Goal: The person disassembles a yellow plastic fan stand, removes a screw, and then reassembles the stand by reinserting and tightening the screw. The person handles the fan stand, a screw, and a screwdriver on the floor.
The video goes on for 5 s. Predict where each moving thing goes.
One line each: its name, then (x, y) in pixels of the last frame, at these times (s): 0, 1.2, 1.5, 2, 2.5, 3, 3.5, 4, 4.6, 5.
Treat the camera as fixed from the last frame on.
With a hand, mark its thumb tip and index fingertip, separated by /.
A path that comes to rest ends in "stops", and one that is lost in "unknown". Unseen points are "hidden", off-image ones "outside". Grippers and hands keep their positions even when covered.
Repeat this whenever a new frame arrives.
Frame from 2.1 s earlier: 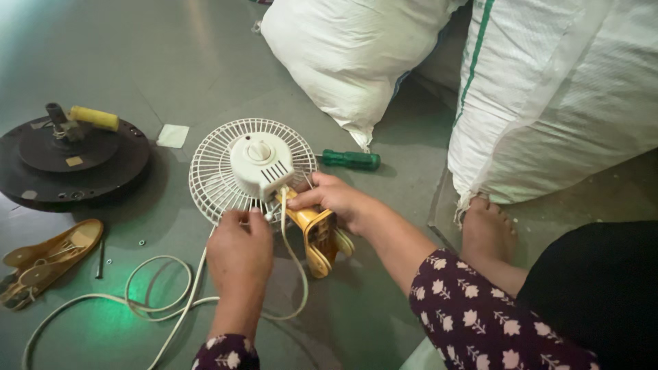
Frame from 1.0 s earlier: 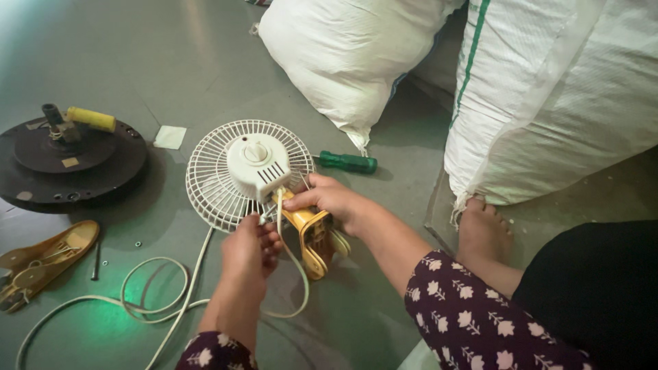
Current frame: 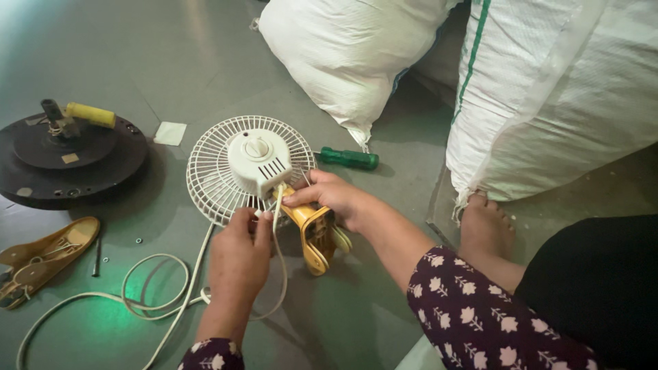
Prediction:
yellow fan stand with post: (314, 228) (315, 229) (314, 229) (307, 235) (303, 253) (319, 250) (294, 175) (66, 215) outside outside
screw with white knob: (260, 215) (197, 222) (141, 249) (154, 251) stops
black-handled screwdriver: hidden hidden hidden (333, 234) (333, 247) (363, 241) (329, 184) (156, 205) (44, 239) hidden
white table fan head: (253, 168) (253, 168) (253, 168) (253, 168) (253, 171) (244, 151) (242, 161) stops
left hand: (265, 218)/(259, 225) (182, 222)/(197, 222) (131, 249)/(155, 254) (231, 200)/(239, 213) (264, 199)/(273, 214) (254, 175)/(276, 176) (261, 144)/(281, 176) outside/(78, 181) outside outside
right hand: (286, 200)/(291, 191) (288, 200)/(290, 192) (285, 202)/(289, 194) (280, 205)/(284, 192) (273, 229)/(284, 222) (288, 216)/(299, 200) (286, 99)/(283, 110) (130, 131)/(99, 127) (16, 270)/(27, 260) outside

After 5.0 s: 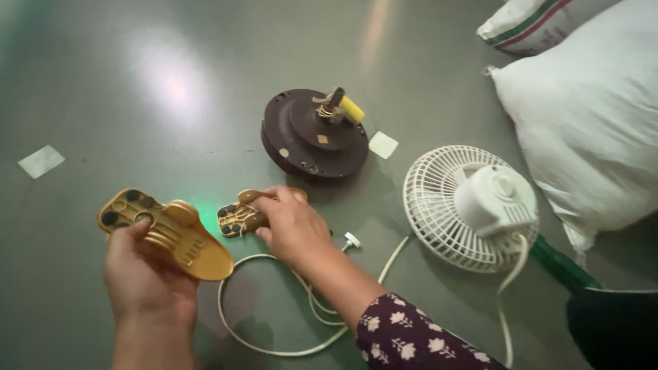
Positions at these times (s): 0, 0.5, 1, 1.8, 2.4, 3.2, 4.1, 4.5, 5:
yellow fan stand with post: (168, 234) (172, 247) (184, 255) (191, 255) (206, 256) (219, 254) (205, 202) (315, 140) hidden
flat yellow clamp half: (247, 214) (241, 200) (231, 198) (214, 214) (232, 223) (268, 220) (268, 220) (268, 220) hidden
black-handled screwdriver: hidden hidden hidden hidden (310, 234) (278, 205) (338, 235) (401, 217) hidden
metal torsion spring: (243, 223) (241, 205) (234, 204) hidden hidden hidden (285, 178) (376, 120) hidden
left hand: (142, 223)/(158, 204) (144, 236)/(169, 222) (150, 242)/(171, 228) (153, 252)/(182, 230) (179, 246)/(196, 231) (199, 240)/(216, 228) (213, 199)/(226, 196) (278, 114)/(320, 107) unknown
right hand: (260, 235)/(253, 205) (250, 210)/(255, 200) (242, 213)/(243, 202) (238, 238)/(234, 225) (261, 243)/(257, 233) (279, 224)/(286, 216) (315, 201)/(314, 179) (396, 143)/(364, 114) unknown

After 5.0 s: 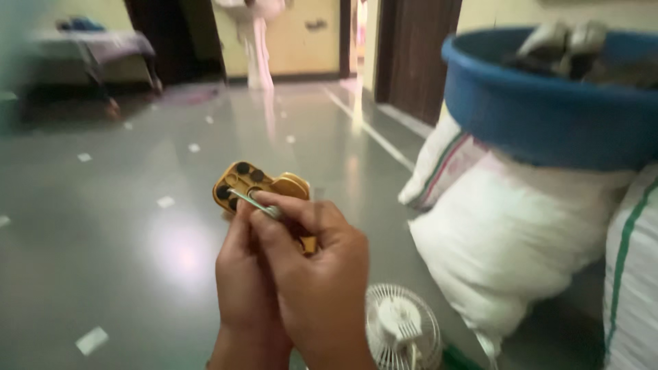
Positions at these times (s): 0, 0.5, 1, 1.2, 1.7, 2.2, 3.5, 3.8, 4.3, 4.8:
yellow fan stand with post: (262, 197) (184, 40) (179, 119) (173, 123) (172, 124) (170, 120) (197, 133) (197, 132) (189, 129) (176, 131)
black-handled screwdriver: (318, 216) (273, 170) (228, 122) (228, 125) (227, 131) hidden hidden (283, 137) (280, 141) (240, 144)
metal torsion spring: (263, 208) (203, 46) (206, 126) (191, 132) (179, 144) (182, 142) (190, 135) (196, 139) (176, 140) (154, 141)
left hand: (237, 201)/(275, 188) (171, 62)/(235, 36) (173, 141)/(214, 120) (168, 147)/(214, 128) (164, 144)/(215, 127) (163, 141)/(214, 122) (199, 138)/(248, 144) (201, 138)/(246, 148) (188, 138)/(235, 142) (163, 129)/(222, 141)
right hand: (261, 213)/(259, 194) (212, 56)/(195, 64) (208, 131)/(203, 141) (193, 141)/(190, 146) (195, 144)/(183, 135) (210, 144)/(197, 135) (214, 150)/(210, 150) (223, 149)/(217, 151) (221, 155)/(213, 155) (185, 153)/(194, 163)

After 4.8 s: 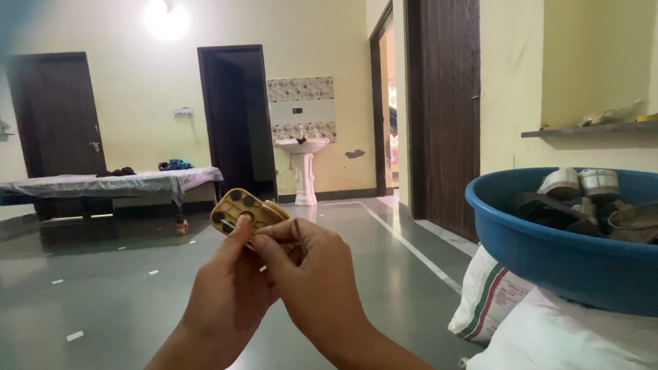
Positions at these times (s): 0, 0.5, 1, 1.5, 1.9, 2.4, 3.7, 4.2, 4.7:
yellow fan stand with post: (250, 217) (255, 211) (252, 207) (245, 210) (256, 222) (262, 223) (283, 236) stops
black-handled screwdriver: (298, 230) hidden hidden hidden hidden hidden (338, 253) (316, 251) (323, 252)
metal torsion spring: (236, 229) (249, 225) (266, 219) (261, 229) (268, 240) hidden (269, 255) (268, 259) (269, 264)
left hand: (241, 216)/(282, 224) (249, 219)/(290, 223) (247, 211)/(287, 221) (244, 218)/(283, 230) (250, 234)/(273, 230) (259, 251)/(261, 248) (279, 264)/(278, 269) (266, 264)/(274, 267) (268, 264)/(276, 266)
right hand: (258, 239)/(262, 244) (264, 235)/(270, 234) (273, 236)/(281, 230) (269, 240)/(274, 236) (276, 244)/(288, 234) (286, 267)/(283, 254) (286, 266)/(286, 262) (283, 270)/(283, 262) (287, 268)/(286, 267)

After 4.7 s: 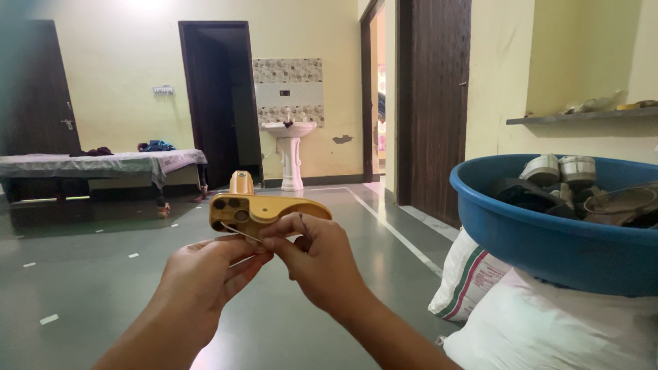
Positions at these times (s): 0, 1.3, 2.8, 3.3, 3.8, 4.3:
yellow fan stand with post: (263, 210) (272, 218) (266, 275) (274, 286) (285, 297) (272, 288)
black-handled screwdriver: (304, 226) (276, 268) (356, 297) (362, 309) (309, 256) (292, 251)
metal torsion spring: (250, 237) (248, 238) (260, 278) (274, 283) (261, 282) (247, 281)
left hand: (249, 238)/(257, 240) (249, 243)/(248, 248) (260, 290)/(256, 301) (263, 289)/(264, 299) (258, 272)/(249, 301) (248, 255)/(268, 291)
right hand: (268, 241)/(267, 241) (258, 263)/(259, 239) (263, 305)/(285, 277) (262, 308)/(295, 296) (269, 283)/(304, 285) (252, 282)/(289, 279)

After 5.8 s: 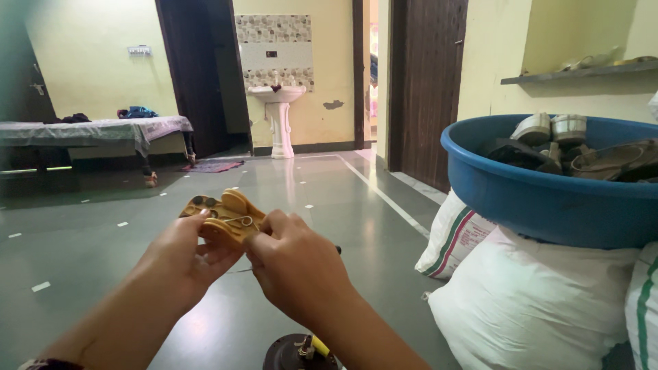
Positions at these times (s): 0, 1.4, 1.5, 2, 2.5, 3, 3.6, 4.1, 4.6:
yellow fan stand with post: (226, 219) (245, 224) (247, 225) (245, 213) (251, 218) (253, 215) (255, 215) (251, 217) (248, 216)
black-handled screwdriver: (335, 251) (299, 213) (307, 212) (310, 218) (313, 217) (312, 223) hidden hidden hidden
metal torsion spring: (241, 221) (257, 229) (263, 226) (255, 220) (245, 218) (246, 214) (245, 214) (251, 210) hidden
left hand: (203, 215)/(214, 223) (238, 208)/(252, 219) (245, 209)/(255, 215) (253, 211)/(252, 205) (256, 213)/(248, 206) (260, 207)/(258, 206) (258, 210)/(260, 205) (257, 210)/(260, 207) (256, 211)/(254, 207)
right hand: (254, 258)/(258, 251) (260, 238)/(270, 232) (265, 235)/(276, 230) (260, 236)/(260, 220) (271, 225)/(263, 227) (273, 222)/(270, 219) (274, 225)/(271, 216) (268, 223)/(274, 220) (271, 226)/(270, 224)

